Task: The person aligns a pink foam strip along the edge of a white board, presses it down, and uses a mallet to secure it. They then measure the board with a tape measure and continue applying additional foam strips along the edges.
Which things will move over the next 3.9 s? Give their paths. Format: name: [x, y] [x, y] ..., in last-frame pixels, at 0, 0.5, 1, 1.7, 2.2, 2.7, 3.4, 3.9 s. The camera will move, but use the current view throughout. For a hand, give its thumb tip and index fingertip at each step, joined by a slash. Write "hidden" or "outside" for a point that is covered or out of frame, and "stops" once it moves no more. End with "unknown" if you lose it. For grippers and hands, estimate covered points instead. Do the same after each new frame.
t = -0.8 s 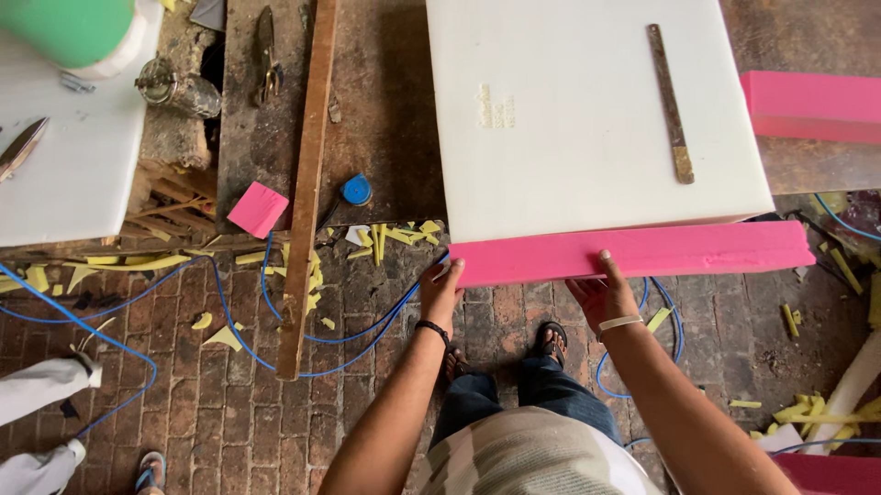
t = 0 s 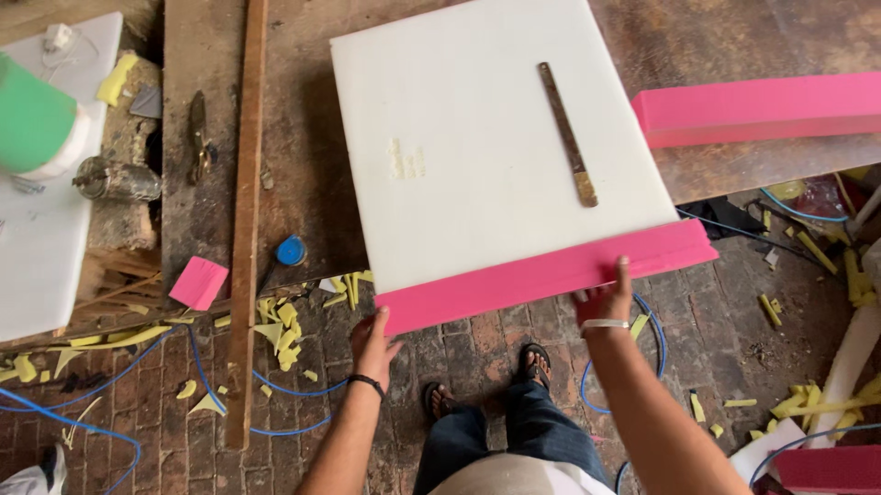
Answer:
long pink foam strip with a ragged end: [545, 276] [525, 276] [525, 271] [529, 271] [527, 266] [521, 272] [519, 268] [517, 284]
left hand: [384, 310]/[387, 312] [518, 236]/[496, 200] [535, 222]/[507, 180] [536, 225]/[507, 183] [416, 307]/[437, 318] [324, 310]/[367, 284] [422, 273]/[424, 277] [460, 327]/[470, 317]
right hand: [624, 257]/[601, 259] [634, 249]/[620, 254] [632, 244]/[619, 250] [632, 240]/[619, 249] [500, 257]/[493, 253] [417, 244]/[416, 203] [418, 245]/[416, 202] [524, 311]/[514, 297]

